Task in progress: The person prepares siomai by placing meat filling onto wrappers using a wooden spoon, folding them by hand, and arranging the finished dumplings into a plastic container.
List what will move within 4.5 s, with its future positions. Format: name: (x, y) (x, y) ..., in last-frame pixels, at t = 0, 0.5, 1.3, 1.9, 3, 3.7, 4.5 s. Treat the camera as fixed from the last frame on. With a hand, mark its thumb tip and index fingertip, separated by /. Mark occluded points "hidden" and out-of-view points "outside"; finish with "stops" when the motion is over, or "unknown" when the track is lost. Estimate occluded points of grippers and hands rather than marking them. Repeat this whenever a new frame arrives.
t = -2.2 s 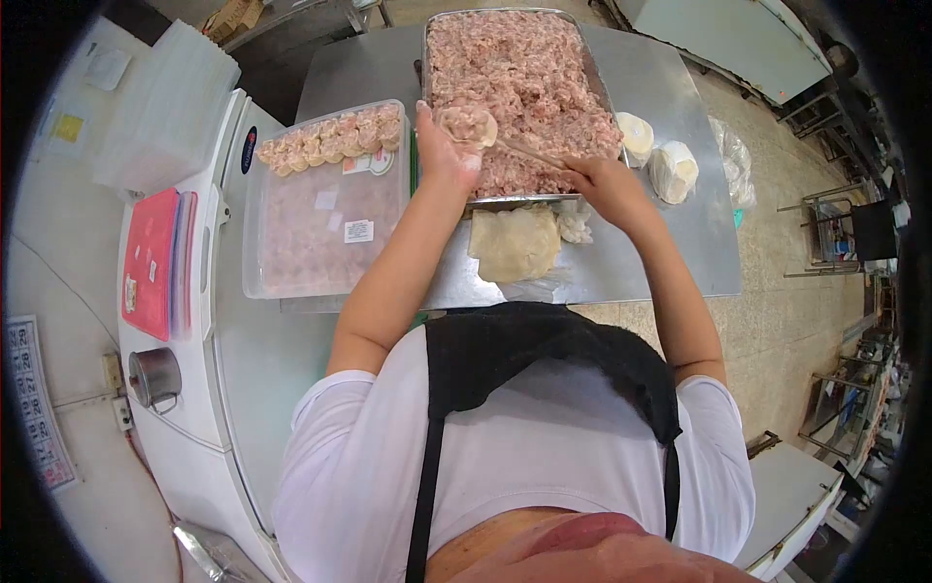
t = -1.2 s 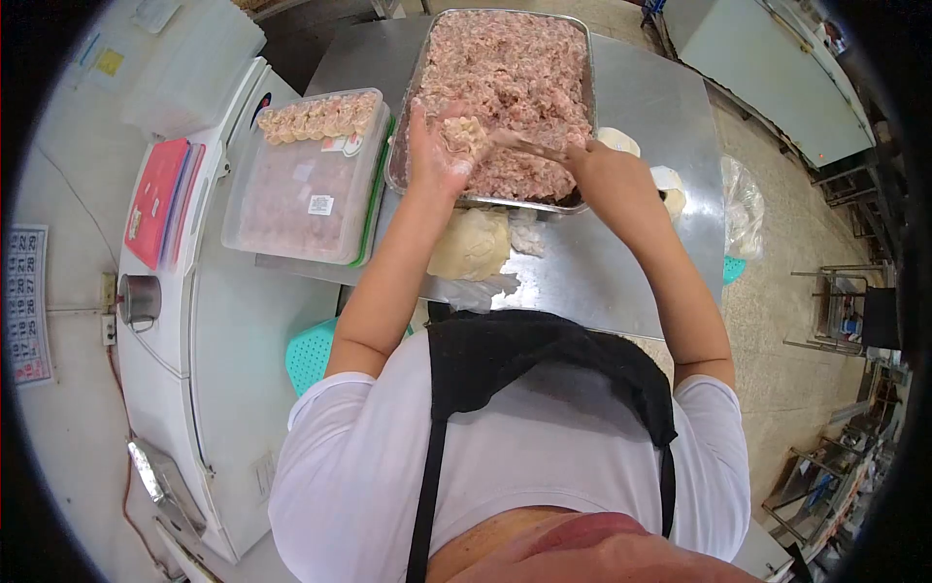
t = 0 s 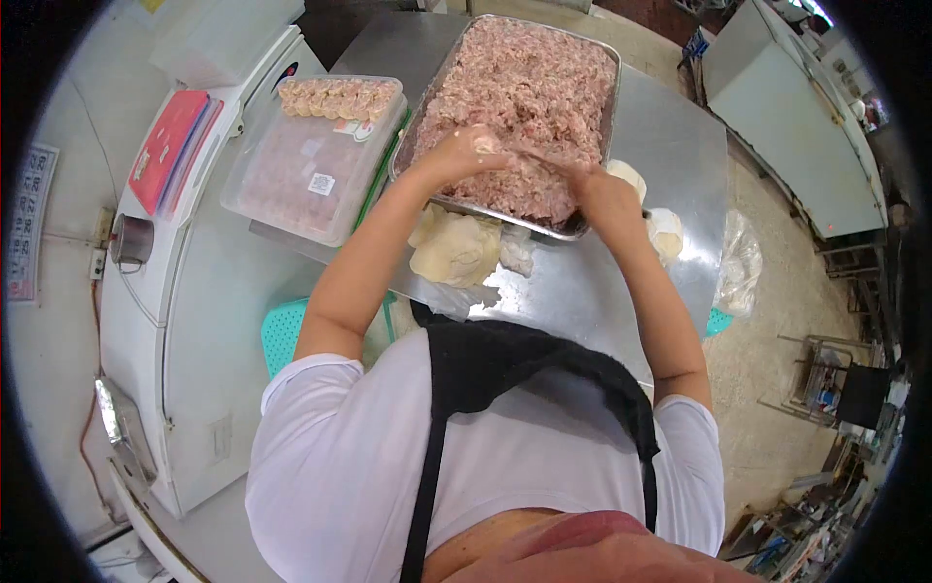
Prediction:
wooden spoon: (550, 159) (513, 174) (365, 143) (491, 214) (545, 150) (550, 159) (551, 149)
siomai dumpling in round wrapper: (485, 144) (483, 152) (273, 134) (281, 90) hidden hidden hidden
left hand: (504, 160)/(494, 133) (490, 187)/(504, 141) (276, 153)/(283, 123) (278, 99)/(279, 79) (506, 262)/(515, 249) (488, 246)/(500, 231) (427, 221)/(434, 214)
right hand: (570, 178)/(565, 160) (557, 192)/(550, 172) (377, 168)/(388, 149) (478, 249)/(488, 238) (559, 161)/(564, 162) (584, 186)/(586, 186) (576, 173)/(579, 177)

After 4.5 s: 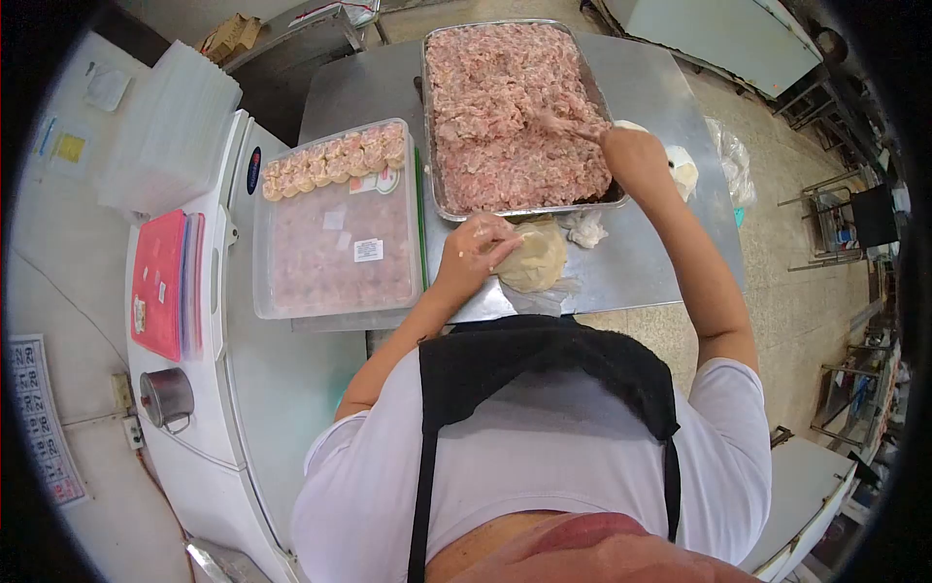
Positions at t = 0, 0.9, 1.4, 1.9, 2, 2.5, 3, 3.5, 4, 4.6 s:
wooden spoon: (580, 133) (562, 164) (553, 157) (576, 125) (546, 131) (553, 152) (578, 145) (595, 143) (605, 169) (523, 193)
siomai dumpling in round wrapper: hidden (500, 246) (503, 281) (494, 145) (504, 137) (473, 136) (519, 143) (514, 141) (567, 159) (475, 185)
left hand: (514, 239)/(516, 230) (499, 242)/(491, 235) (491, 295)/(489, 283) (489, 132)/(482, 118) (485, 113)/(495, 102) (415, 101)/(471, 98) (548, 149)/(518, 85) (534, 155)/(508, 133) (597, 188)/(579, 141) (507, 212)/(486, 169)
right hand: (611, 146)/(613, 149) (573, 170)/(578, 172) (572, 161)/(581, 166) (585, 133)/(569, 141) (563, 143)/(553, 145) (593, 172)/(586, 154) (626, 160)/(615, 161) (631, 157)/(618, 137) (649, 182)/(631, 166) (568, 202)/(558, 183)

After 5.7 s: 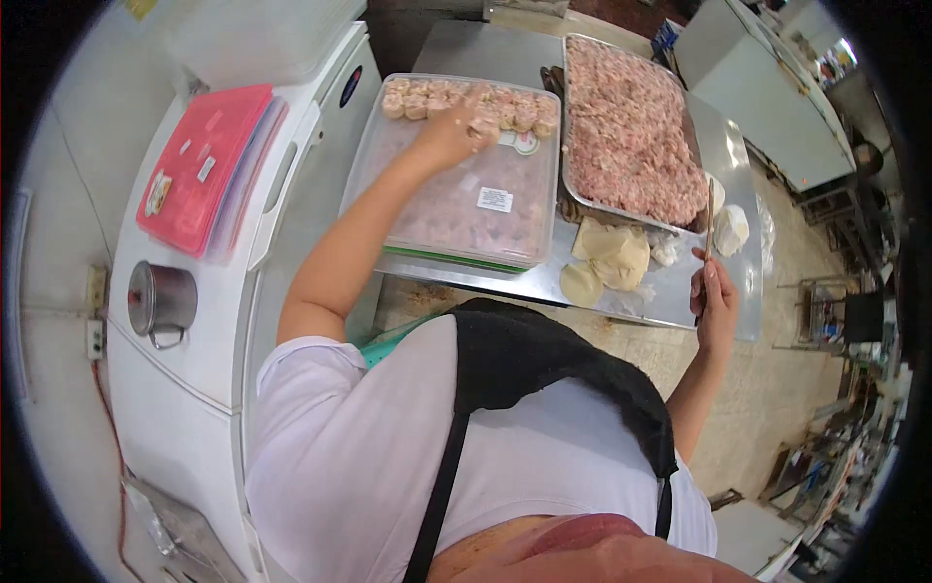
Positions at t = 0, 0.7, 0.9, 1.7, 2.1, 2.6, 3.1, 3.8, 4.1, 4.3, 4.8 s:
wooden spoon: (709, 226) (722, 233) (708, 211) (689, 171) (667, 185) (692, 167) (684, 181) (736, 190) (742, 171) (735, 181) (718, 188)
siomai dumpling in round wrapper: (484, 127) (543, 144) stops
siomai dumpling in round wrapper: (580, 284) (580, 284) (580, 284) (593, 256) (629, 210) (618, 135) (635, 143) (699, 164) (669, 150) (698, 168) (643, 164)
left hand: (488, 136)/(479, 82) (553, 149)/(557, 97) (543, 154)/(558, 114) (604, 271)/(595, 264) (644, 196)/(635, 189) (618, 115)/(619, 109) (624, 106)/(636, 120) (722, 182)/(721, 129) (696, 171)/(681, 140) (721, 186)/(721, 150) (678, 183)/(661, 166)
right hand: (709, 259)/(695, 247) (733, 258)/(716, 265) (729, 230)/(718, 245) (705, 183)/(702, 184) (680, 195)/(678, 197) (705, 176)/(690, 181) (701, 196)/(698, 180) (753, 203)/(738, 197) (757, 191)/(742, 183) (757, 200)/(741, 194) (731, 203)/(726, 192)

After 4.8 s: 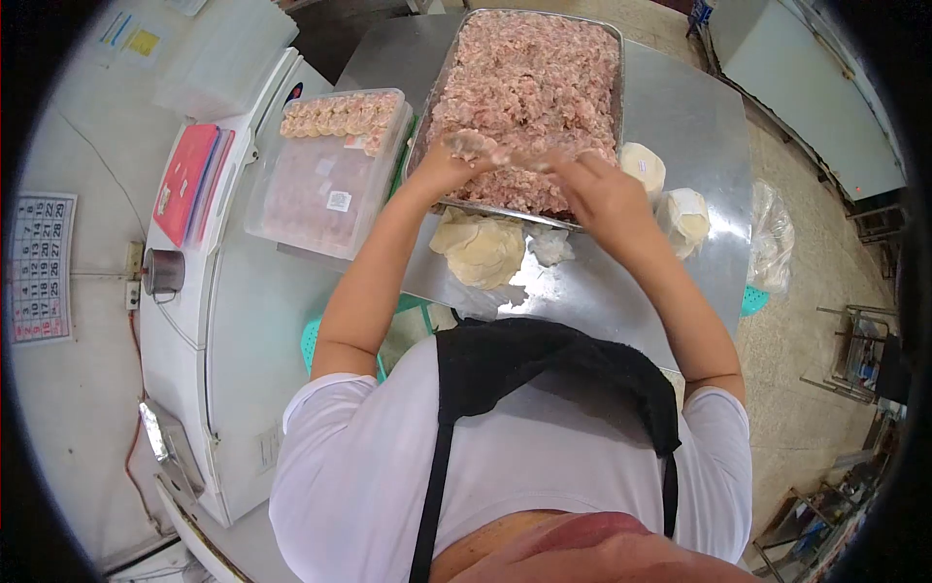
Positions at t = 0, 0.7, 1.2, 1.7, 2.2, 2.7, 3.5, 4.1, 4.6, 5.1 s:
wooden spoon: (533, 160) (560, 155) (549, 172) (586, 159) (462, 177) (407, 200) (524, 244) (559, 120) (544, 156) (553, 165)
siomai dumpling in round wrapper: (469, 146) (496, 160) (500, 164) (461, 159) (421, 162) (316, 166) (358, 144) stops
siomai dumpling in round wrapper: hidden hidden hidden hidden hidden hidden hidden hidden (460, 219) (450, 155)
left hand: (503, 161)/(490, 144) (514, 190)/(512, 150) (516, 183)/(516, 155) (494, 177)/(492, 126) (442, 186)/(445, 144) (327, 184)/(326, 149) (365, 144)/(355, 98) (451, 219)/(456, 201) (458, 223)/(458, 218) (434, 137)/(441, 134)
right hand: (566, 180)/(555, 165) (601, 172)/(598, 151) (586, 188)/(578, 171) (607, 178)/(602, 164) (500, 199)/(503, 173) (408, 214)/(424, 196) (522, 260)/(523, 263) (585, 129)/(589, 134) (571, 172)/(574, 171) (574, 176)/(580, 181)

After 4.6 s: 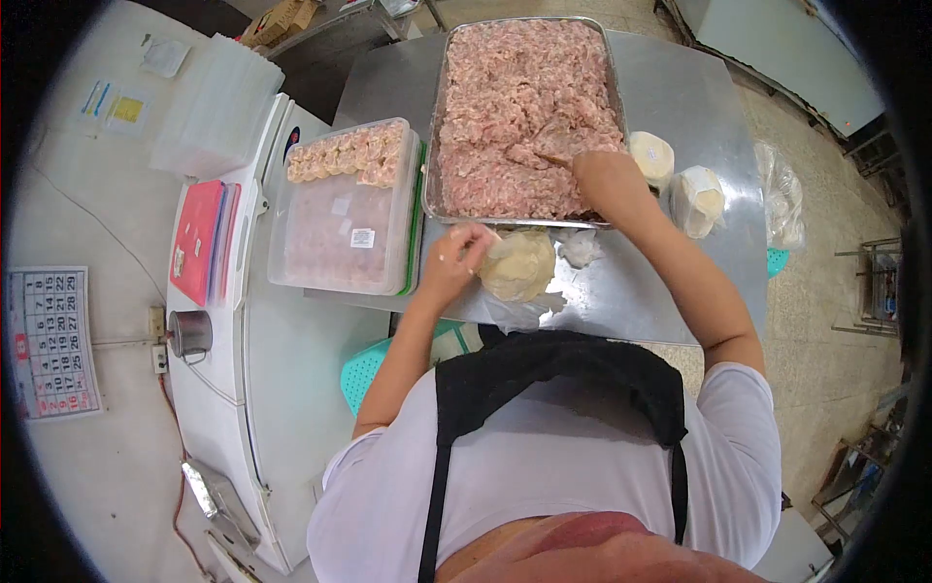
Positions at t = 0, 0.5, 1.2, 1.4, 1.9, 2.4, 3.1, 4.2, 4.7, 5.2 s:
wooden spoon: (559, 160) (569, 167) (524, 162) (540, 148) (529, 176) (519, 178) (497, 158) (578, 126) (577, 167) (592, 160)
siomai dumpling in round wrapper: (491, 236) (469, 175) (360, 227) (381, 229) (412, 223) (398, 221) (385, 166) (505, 117) (543, 158) (505, 164)
left hand: (490, 241)/(489, 236) (453, 159)/(457, 155) (363, 195)/(392, 203) (371, 206)/(397, 193) (386, 182)/(406, 188) (395, 201)/(412, 193) (367, 155)/(381, 137) (481, 97)/(501, 82) (558, 183)/(570, 151) (536, 178)/(517, 159)
right hand: (588, 171)/(590, 170) (593, 174)/(598, 179) (528, 170)/(540, 178) (547, 154)/(560, 168) (533, 189)/(542, 191) (530, 190)/(533, 190) (497, 167)/(511, 177) (605, 145)/(601, 135) (609, 172)/(595, 164) (611, 164)/(604, 152)

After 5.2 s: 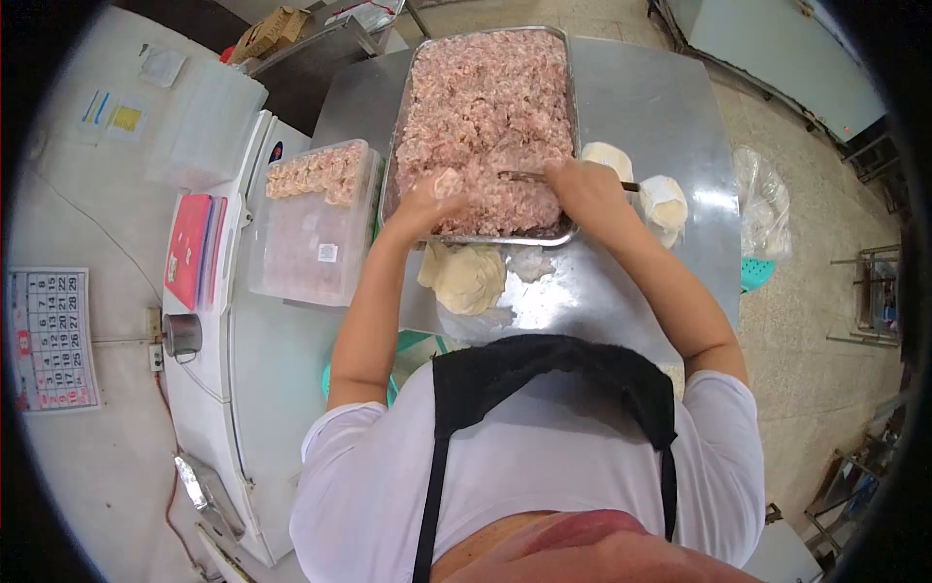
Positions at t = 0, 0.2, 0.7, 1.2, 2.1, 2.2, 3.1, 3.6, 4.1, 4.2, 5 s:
wooden spoon: (536, 176) (532, 165) (464, 197) (366, 219) (493, 246) (479, 211) (506, 184) (510, 183) (455, 222) (443, 199) (453, 192)
siomai dumpling in round wrapper: (446, 185) (436, 192) (439, 188) (296, 221) (323, 197) stops
siomai dumpling in round wrapper: hidden hidden hidden hidden hidden hidden (464, 277) (418, 265) (405, 207) (381, 190) (430, 177)
left hand: (473, 198)/(462, 178) (465, 203)/(459, 160) (456, 215)/(456, 180) (308, 235)/(307, 208) (332, 198)/(312, 161) (332, 198)/(311, 161) (453, 284)/(451, 272) (412, 253)/(420, 242) (386, 190)/(409, 178) (353, 173)/(375, 160) (368, 151)/(418, 138)
right hand: (555, 179)/(550, 167) (571, 179)/(573, 169) (509, 214)/(504, 196) (382, 241)/(385, 220) (484, 283)/(500, 253) (489, 261)/(495, 231) (539, 188)/(543, 188) (521, 190)/(534, 192) (450, 217)/(464, 229) (442, 208)/(455, 228) (490, 204)/(492, 190)

